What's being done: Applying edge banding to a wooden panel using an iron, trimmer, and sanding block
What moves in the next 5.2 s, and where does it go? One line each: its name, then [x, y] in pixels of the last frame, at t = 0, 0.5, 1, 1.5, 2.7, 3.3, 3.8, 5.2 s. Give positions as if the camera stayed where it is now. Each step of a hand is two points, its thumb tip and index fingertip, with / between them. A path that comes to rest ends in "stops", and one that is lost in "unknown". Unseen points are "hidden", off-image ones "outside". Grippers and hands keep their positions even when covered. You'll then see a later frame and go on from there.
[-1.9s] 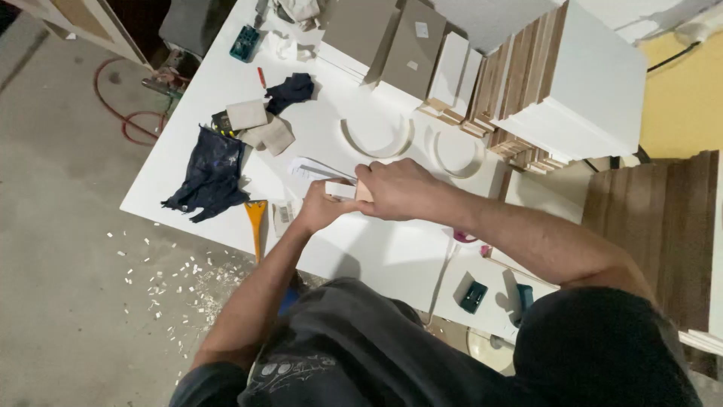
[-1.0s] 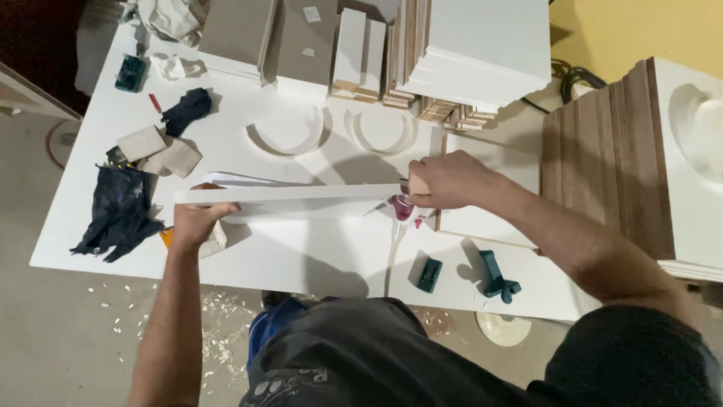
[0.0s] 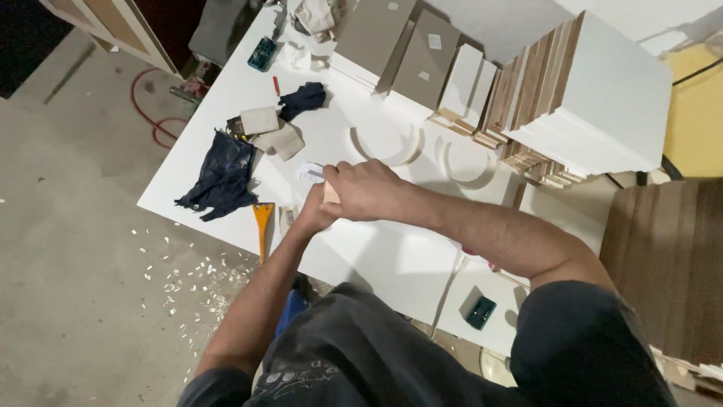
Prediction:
white square panel: [401, 226] [396, 216] [387, 211] [383, 207] [394, 210] [424, 219] [432, 223] [421, 214]
small wooden block: [331, 192] [444, 218] hidden hidden hidden hidden [427, 280] [427, 280]
teal end cutter with knob: [540, 328] [540, 328] [540, 328] [540, 328] [438, 284] [335, 205] [341, 185] [262, 194]
left hand: [350, 208]/[343, 191] [355, 211]/[346, 194] [342, 204]/[333, 187] [336, 201]/[325, 182] [337, 195]/[326, 181] [339, 197]/[336, 192] [341, 199]/[341, 191] [264, 218]/[264, 158]
right hand: [326, 204]/[334, 177] [443, 231]/[448, 206] [513, 252]/[514, 237] [416, 285]/[424, 265] [441, 297]/[449, 276] [348, 217]/[355, 206] [354, 209]/[368, 183] [385, 207]/[389, 187]

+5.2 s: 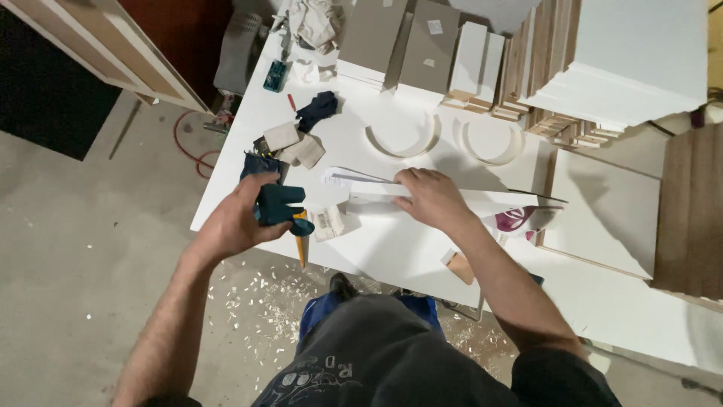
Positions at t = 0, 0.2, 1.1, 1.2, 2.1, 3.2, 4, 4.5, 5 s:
white square panel: [435, 202] [409, 198] [419, 200] [416, 201] [387, 196] [401, 202] [396, 238] [405, 248] [386, 241]
teal end cutter with knob: [280, 207] [316, 181] [498, 178] [500, 182] [522, 193] [587, 303] stops
left hand: [286, 228]/[278, 175] [322, 186]/[315, 132] [532, 158]/[524, 160] [532, 166]/[526, 166] [492, 202]/[490, 185] [399, 209]/[401, 190] [359, 257]/[361, 254] [367, 304]/[371, 285] [384, 282]/[396, 263]
right hand: [399, 201]/[400, 183] [457, 201]/[470, 184] [483, 207]/[494, 216] [481, 208]/[491, 210] [546, 187]/[520, 175] [607, 299]/[596, 298] [466, 279]/[468, 273] [412, 301]/[407, 304] [406, 302]/[398, 308]

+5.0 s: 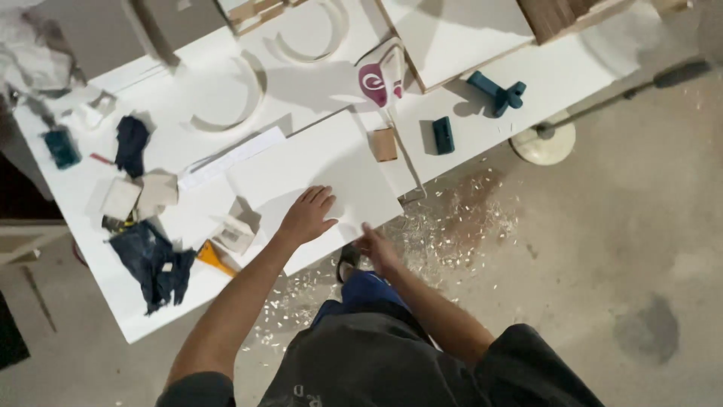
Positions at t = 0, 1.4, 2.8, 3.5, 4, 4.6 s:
small wooden block: [384, 145] [384, 145] [384, 145] [382, 149] [297, 322] [184, 333]
teal rectangular edge trimmer: [443, 135] [277, 283] [450, 146] [430, 138] stops
folded sandpaper sheet: [233, 234] [233, 234] [233, 234] [233, 234] [233, 234] [232, 269]
left hand: [336, 222]/[333, 198] [337, 215]/[343, 186] [340, 215]/[351, 195] [339, 215]/[350, 194] [236, 206]/[237, 197] [213, 260]/[218, 257]
right hand: [369, 220]/[369, 229] [284, 279]/[295, 273] [449, 151]/[462, 143] [374, 158]/[387, 154] [298, 318]/[308, 312] [200, 332]/[223, 301]

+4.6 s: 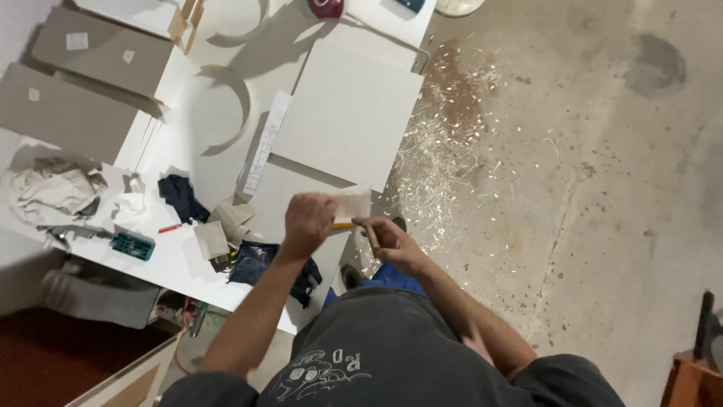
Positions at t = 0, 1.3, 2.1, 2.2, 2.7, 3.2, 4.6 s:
small wooden block: [373, 237] [419, 234] [417, 235] [419, 235] [379, 236] [385, 233] [380, 200]
folded sandpaper sheet: [351, 202] [391, 232] [381, 222] [382, 223] [371, 226] [372, 221] [378, 194]
left hand: [333, 204]/[334, 200] [392, 277]/[381, 245] [375, 253]/[394, 243] [376, 260]/[395, 245] [360, 223]/[370, 223] [377, 229]/[376, 215] [386, 204]/[386, 195]
right hand: [373, 252]/[368, 222] [434, 234]/[405, 211] [425, 223]/[395, 207] [425, 222]/[398, 203] [367, 252]/[380, 215] [372, 240]/[386, 209] [377, 213]/[374, 187]

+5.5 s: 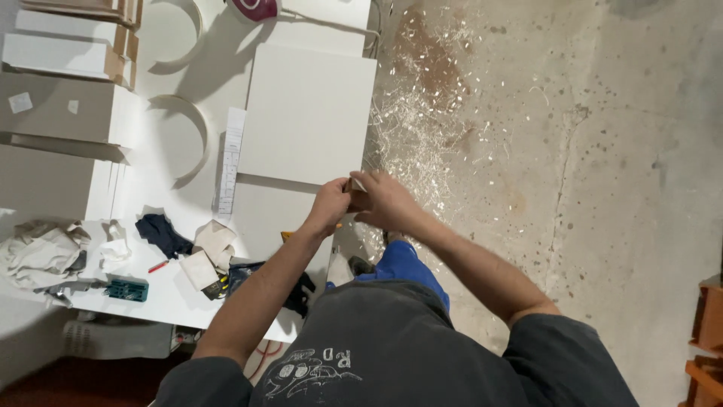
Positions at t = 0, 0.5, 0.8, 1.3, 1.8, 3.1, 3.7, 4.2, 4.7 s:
small wooden block: [357, 194] [361, 189] [380, 184] [362, 182] [366, 169] [362, 172] [356, 182] [353, 197] [305, 198]
folded sandpaper sheet: [357, 184] [361, 182] [380, 178] [367, 179] [368, 163] [364, 167] [362, 178] [357, 192] [305, 189]
left hand: [366, 192]/[363, 190] [367, 196]/[367, 185] [343, 130]/[329, 113] [342, 111]/[330, 86] [344, 111]/[335, 87] [341, 109]/[333, 86] [340, 109]/[333, 85] [338, 109]/[331, 86] [336, 113]/[331, 91]
right hand: [360, 219]/[349, 175] [361, 201]/[356, 181] [370, 189]/[376, 174] [358, 187]/[362, 173] [368, 158]/[364, 144] [359, 176]/[359, 162] [362, 185]/[356, 166] [351, 202]/[355, 183] [298, 234]/[295, 220]

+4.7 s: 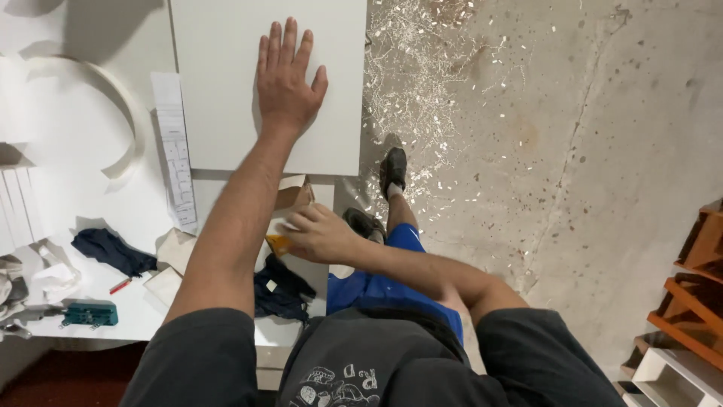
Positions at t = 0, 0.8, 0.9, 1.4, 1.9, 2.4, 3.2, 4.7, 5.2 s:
small wooden block: [293, 196] [293, 196] [293, 196] [293, 196] [293, 196] [293, 196] [293, 196] [336, 213] [394, 163]
folded sandpaper sheet: [294, 183] [294, 183] [294, 183] [294, 183] [294, 183] [294, 183] [294, 183] [333, 205] [391, 155]
yellow scraper: [280, 243] [347, 205] [346, 205] [356, 153] [360, 64] [384, 6] [399, 171] [315, 246] [315, 246]
left hand: [320, 67]/[309, 31] [321, 70]/[309, 33] [321, 70]/[309, 33] [322, 68]/[309, 30] [322, 66]/[312, 29] [322, 63]/[312, 26] [384, 150]/[375, 157] [337, 211]/[328, 198] [376, 151]/[359, 133]
right hand: [289, 241]/[281, 226] [348, 202]/[341, 208] [348, 202]/[341, 208] [356, 147]/[353, 158] [361, 47]/[354, 58] outside [404, 190]/[408, 159] [339, 238]/[326, 183] [382, 176]/[389, 151]

